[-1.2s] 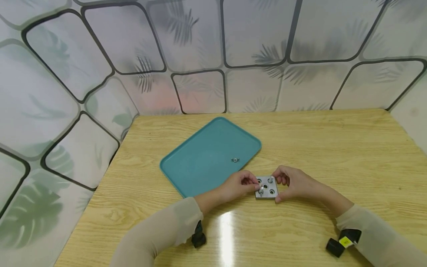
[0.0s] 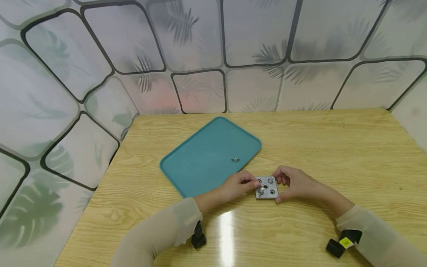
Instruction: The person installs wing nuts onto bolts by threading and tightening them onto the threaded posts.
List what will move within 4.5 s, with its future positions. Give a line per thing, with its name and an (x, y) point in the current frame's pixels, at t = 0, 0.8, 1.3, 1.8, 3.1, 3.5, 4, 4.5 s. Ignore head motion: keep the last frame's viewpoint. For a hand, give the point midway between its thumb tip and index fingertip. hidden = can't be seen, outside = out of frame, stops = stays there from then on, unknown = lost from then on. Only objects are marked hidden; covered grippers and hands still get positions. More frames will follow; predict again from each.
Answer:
left hand: (259, 185) (259, 187) (262, 192) (258, 187) (258, 187) (261, 193) stops

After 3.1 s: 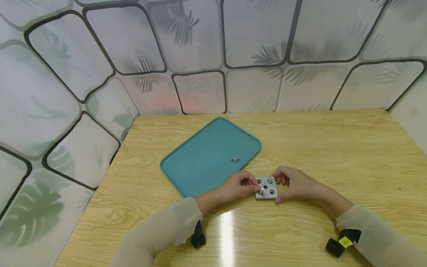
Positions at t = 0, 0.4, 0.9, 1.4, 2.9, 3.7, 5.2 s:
left hand: (257, 187) (261, 193) (261, 194) (261, 193) (261, 192) (262, 185) (233, 159)

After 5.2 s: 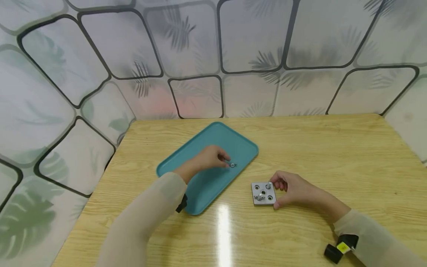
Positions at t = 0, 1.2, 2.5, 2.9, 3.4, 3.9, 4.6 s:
silver wing nut: (232, 165) (244, 167) (269, 181) stops
left hand: (230, 164) (243, 168) (267, 182) (269, 178) (271, 176) (273, 182) (269, 182)

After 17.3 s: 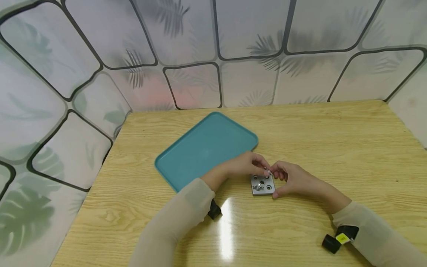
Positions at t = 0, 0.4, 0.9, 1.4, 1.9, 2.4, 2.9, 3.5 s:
left hand: (270, 173) (269, 169) (271, 172) (269, 171) (268, 164) (268, 169) (269, 172) (264, 165)

